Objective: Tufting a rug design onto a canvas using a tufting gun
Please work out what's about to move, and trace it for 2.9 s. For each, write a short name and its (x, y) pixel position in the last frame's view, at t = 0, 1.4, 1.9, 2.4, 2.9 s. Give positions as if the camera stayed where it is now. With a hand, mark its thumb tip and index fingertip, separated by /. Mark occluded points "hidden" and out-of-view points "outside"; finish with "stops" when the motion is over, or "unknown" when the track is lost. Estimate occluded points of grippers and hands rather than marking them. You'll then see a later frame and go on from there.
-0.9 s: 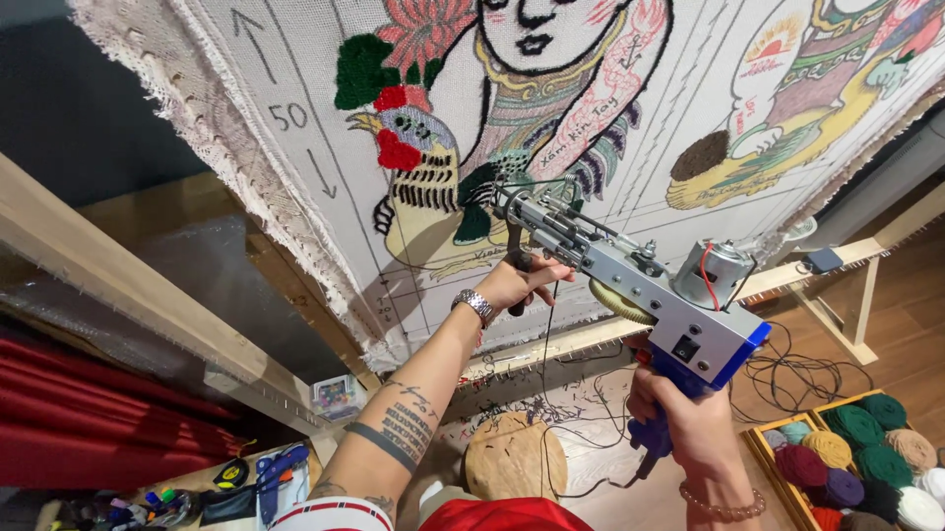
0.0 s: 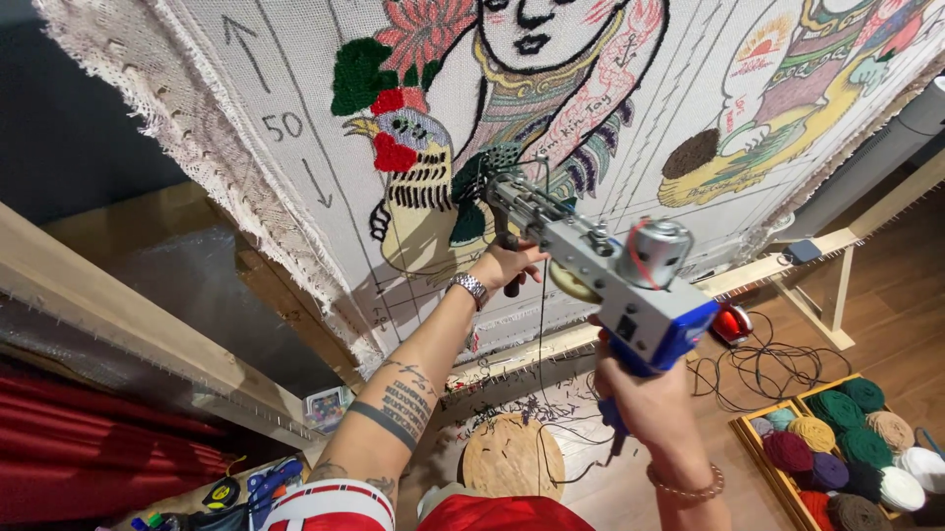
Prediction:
silver and blue tufting gun: (598, 277) (666, 283) (715, 308) (709, 312) (676, 306)
left hand: (550, 252)/(552, 251) (575, 256)/(556, 267) (526, 208)/(547, 223) (509, 208)/(513, 211) (566, 282)/(557, 267)
right hand: (596, 357)/(598, 325) (659, 362)/(656, 344) (699, 381)/(706, 383) (698, 383)/(701, 383) (673, 383)/(670, 366)

